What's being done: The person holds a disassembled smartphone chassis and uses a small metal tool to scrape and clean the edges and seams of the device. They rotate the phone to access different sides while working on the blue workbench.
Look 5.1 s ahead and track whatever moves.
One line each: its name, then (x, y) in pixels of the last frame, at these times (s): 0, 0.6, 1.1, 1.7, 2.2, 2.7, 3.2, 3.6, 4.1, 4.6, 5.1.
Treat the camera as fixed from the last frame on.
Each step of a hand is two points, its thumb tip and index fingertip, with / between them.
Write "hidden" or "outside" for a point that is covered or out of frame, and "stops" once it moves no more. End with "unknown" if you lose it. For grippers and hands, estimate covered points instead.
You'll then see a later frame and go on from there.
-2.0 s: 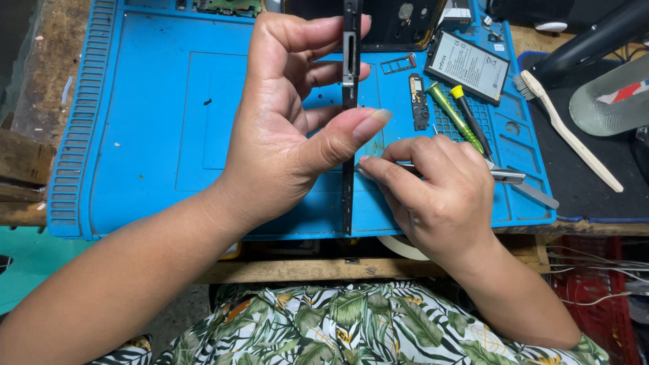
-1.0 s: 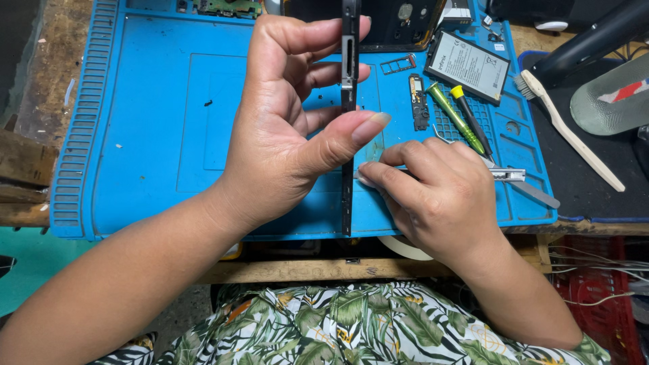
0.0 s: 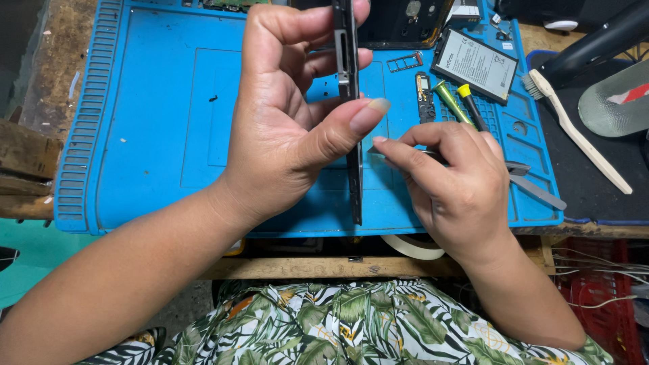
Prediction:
slim metal utility knife: (446, 160) (438, 168) (436, 171) (442, 181) (445, 171) (444, 170) (443, 167) (443, 171) (438, 164) stops
left hand: (376, 118)/(324, 40) (374, 124)/(324, 33) (378, 120)/(324, 33) (376, 126)/(324, 36) (373, 136)/(322, 39) (373, 137)/(322, 39) (376, 139)/(326, 44) (375, 140)/(324, 43) (374, 138)/(324, 43) (374, 138)/(323, 40) (375, 145)/(327, 46)
right hand: (396, 162)/(379, 142) (391, 166)/(374, 150) (387, 167)/(371, 153) (396, 179)/(370, 159) (399, 177)/(374, 159) (393, 171)/(373, 154) (389, 161)/(372, 144) (392, 170)/(375, 156) (398, 166)/(374, 146) (398, 167)/(376, 144) (401, 169)/(378, 150)

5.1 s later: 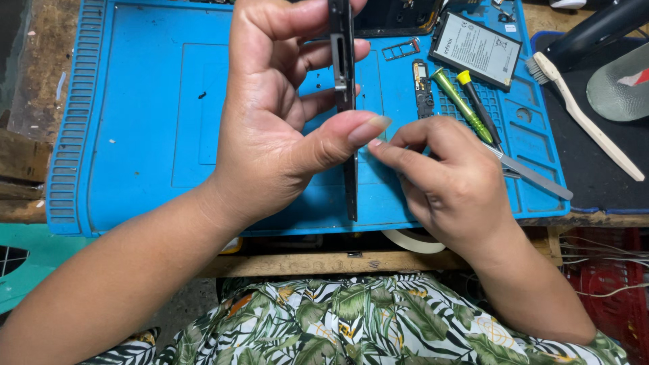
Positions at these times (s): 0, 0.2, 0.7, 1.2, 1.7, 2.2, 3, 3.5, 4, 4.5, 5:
black smartphone chassis: (346, 97) (343, 92) (344, 94) (345, 95) (346, 95) (346, 95) (330, 79) (335, 88) stops
slim metal utility knife: (438, 159) (437, 158) (435, 156) (434, 157) (437, 165) (433, 161) (435, 160) (437, 162) (441, 163) (447, 143) (429, 139)
left hand: (364, 141)/(312, 38) (362, 130)/(309, 33) (363, 131)/(309, 36) (362, 133)/(311, 36) (364, 134)/(314, 35) (367, 134)/(312, 34) (350, 91)/(305, 28) (358, 115)/(308, 34) (365, 129)/(310, 37) (368, 150)/(315, 49) (361, 178)/(305, 74)
right hand: (396, 164)/(371, 145) (398, 163)/(370, 144) (396, 163)/(368, 140) (396, 162)/(369, 142) (398, 171)/(364, 149) (396, 168)/(367, 148) (394, 167)/(371, 154) (402, 168)/(370, 150) (398, 175)/(369, 154) (400, 152)/(393, 136) (364, 141)/(365, 129)

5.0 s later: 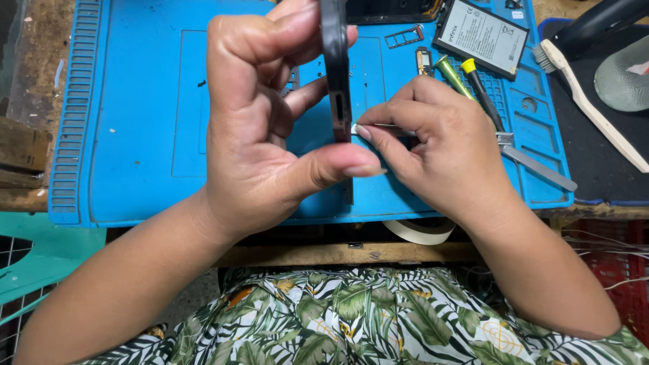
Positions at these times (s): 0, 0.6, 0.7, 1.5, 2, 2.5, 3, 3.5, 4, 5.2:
black smartphone chassis: (338, 81) (343, 79) (347, 78) (342, 69) (347, 72) (345, 72) (345, 74) stops
slim metal utility knife: (432, 133) (439, 139) (440, 140) (437, 145) (434, 144) stops
left hand: (360, 173)/(302, 66) (362, 205)/(304, 91) (364, 206)/(308, 87) (358, 200)/(311, 82) (364, 198)/(318, 82) (365, 196)/(322, 83) (365, 201)/(322, 89) stops
right hand: (365, 135)/(366, 123) (366, 141)/(363, 127) (366, 140)/(364, 129) (363, 146)/(363, 136) stops

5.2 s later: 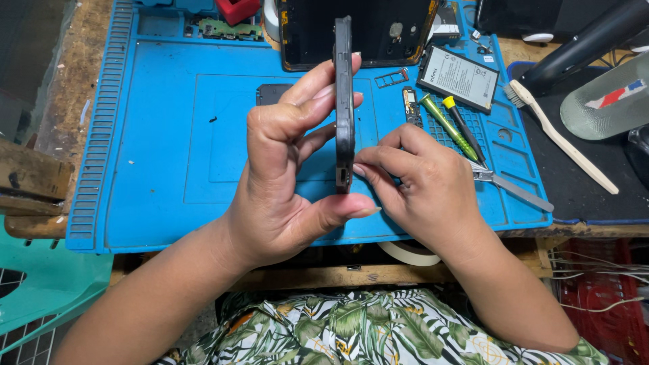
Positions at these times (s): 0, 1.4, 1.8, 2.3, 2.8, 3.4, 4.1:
left hand: (362, 219)/(320, 122) (365, 219)/(316, 121) (366, 219)/(318, 117) (360, 217)/(311, 128) (358, 210)/(308, 121) stops

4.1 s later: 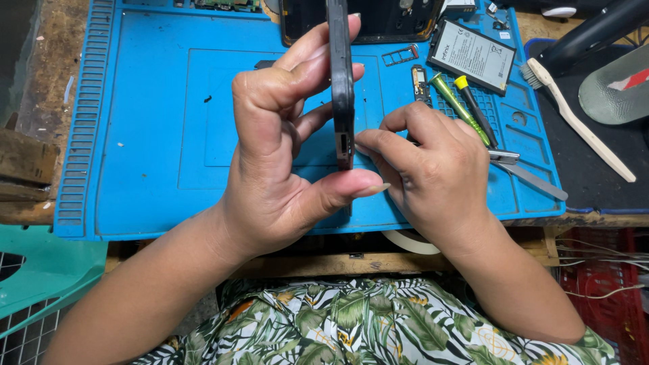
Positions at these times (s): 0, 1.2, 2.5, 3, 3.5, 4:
black smartphone chassis: (342, 82) (351, 92) (340, 105) (321, 94) (330, 93) (329, 99)
slim metal utility knife: (434, 152) (434, 158) (442, 149) (443, 151) (433, 139) (429, 145)
left hand: (367, 199)/(311, 102) (370, 216)/(320, 107) (367, 231)/(315, 118) (355, 214)/(290, 105) (359, 214)/(302, 103) (356, 215)/(302, 110)
right hand: (364, 152)/(363, 138) (366, 168)/(360, 149) (373, 143)/(378, 121) (363, 153)/(388, 151) (378, 151)/(362, 139) (367, 144)/(363, 130)

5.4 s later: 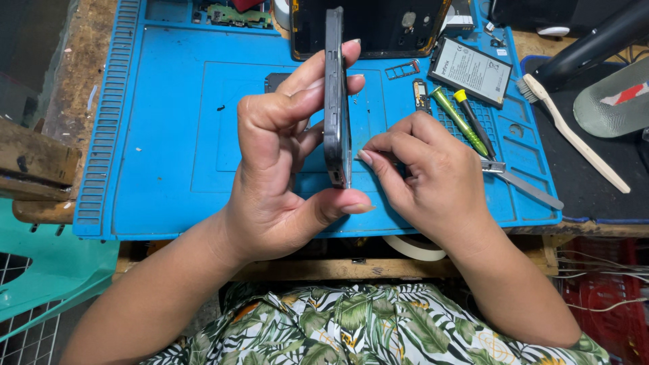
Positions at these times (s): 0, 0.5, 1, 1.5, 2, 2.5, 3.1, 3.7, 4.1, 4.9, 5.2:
black smartphone chassis: (337, 105) (341, 110) (342, 110) (343, 116) stops
left hand: (359, 217)/(312, 115) (365, 221)/(315, 122) (369, 221)/(320, 124) (366, 220)/(320, 124) (368, 219)/(324, 125) (367, 221)/(322, 126) (368, 222)/(320, 126) (367, 219)/(320, 125) (367, 219)/(323, 123) stops

